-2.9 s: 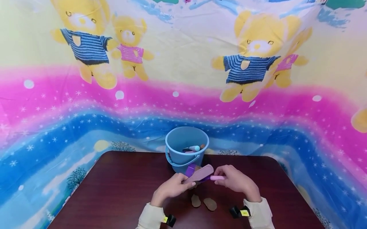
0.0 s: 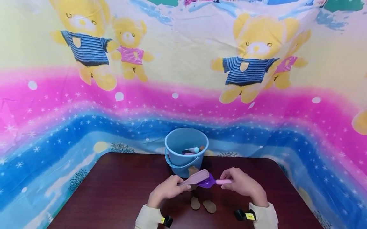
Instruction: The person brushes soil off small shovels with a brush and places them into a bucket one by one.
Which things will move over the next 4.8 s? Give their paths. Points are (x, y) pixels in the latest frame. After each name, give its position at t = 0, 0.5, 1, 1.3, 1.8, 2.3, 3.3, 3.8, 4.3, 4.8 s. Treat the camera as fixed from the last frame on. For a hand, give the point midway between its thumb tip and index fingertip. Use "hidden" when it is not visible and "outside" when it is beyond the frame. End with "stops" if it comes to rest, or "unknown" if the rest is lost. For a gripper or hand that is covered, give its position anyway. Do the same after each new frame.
pink brush: (196, 177) (187, 174) (192, 172) (202, 178) (204, 180) (201, 178) (194, 172) (209, 178) (206, 180) (198, 175)
purple shovel with pink handle: (210, 181) (213, 179) (212, 179) (212, 181) (212, 182) (215, 181) (219, 176) stops
flat brown soil piece: (193, 170) (197, 183) stops
left hand: (188, 191) (181, 187) (185, 188) (195, 193) (196, 196) (194, 194) (187, 188) (202, 195) (200, 195) (191, 191)
right hand: (222, 186) (225, 184) (223, 185) (222, 185) (222, 186) (226, 185) (230, 183) stops

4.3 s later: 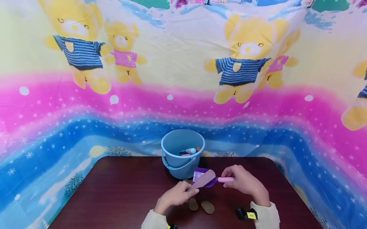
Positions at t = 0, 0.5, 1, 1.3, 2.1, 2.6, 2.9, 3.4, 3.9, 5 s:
pink brush: (202, 180) (194, 176) (186, 174) (186, 172) (185, 168) (189, 167) (203, 175) (199, 174) (197, 174) (189, 171)
purple shovel with pink handle: (213, 180) (214, 178) (217, 175) (217, 173) (212, 173) (210, 174) (211, 176) (213, 175) (213, 175) (217, 173)
flat brown soil piece: hidden hidden hidden hidden hidden (198, 171) (194, 172) (198, 169) hidden (205, 169)
left hand: (196, 196) (188, 192) (180, 189) (179, 188) (180, 184) (185, 183) (197, 191) (193, 191) (193, 191) (182, 188)

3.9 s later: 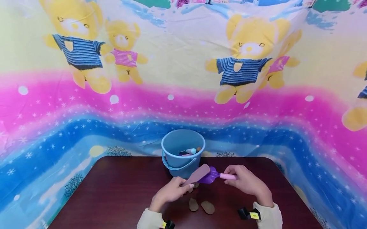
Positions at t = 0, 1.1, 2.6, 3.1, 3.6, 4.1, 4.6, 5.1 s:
pink brush: (197, 174) (189, 172) (200, 174) (198, 174) (191, 172) (189, 172) (197, 171) (206, 175)
left hand: (193, 191) (183, 189) (195, 191) (193, 191) (184, 188) (182, 187) (190, 188) (199, 193)

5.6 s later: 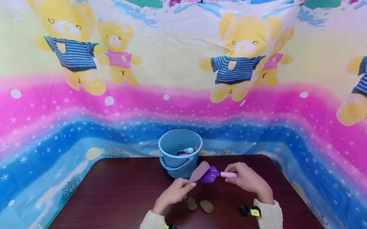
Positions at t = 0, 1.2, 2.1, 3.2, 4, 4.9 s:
pink brush: (198, 172) (189, 169) (200, 171) (190, 172) (191, 174) (185, 171)
purple shovel with pink handle: (214, 174) (217, 174) (215, 172) (222, 166) (220, 150) (191, 139)
flat brown soil piece: hidden (195, 173) (197, 197) stops
left hand: (194, 190) (184, 186) (197, 189) (183, 188) (183, 189) (178, 189)
right hand: (226, 179) (229, 179) (226, 178) (235, 173) (231, 158) (200, 142)

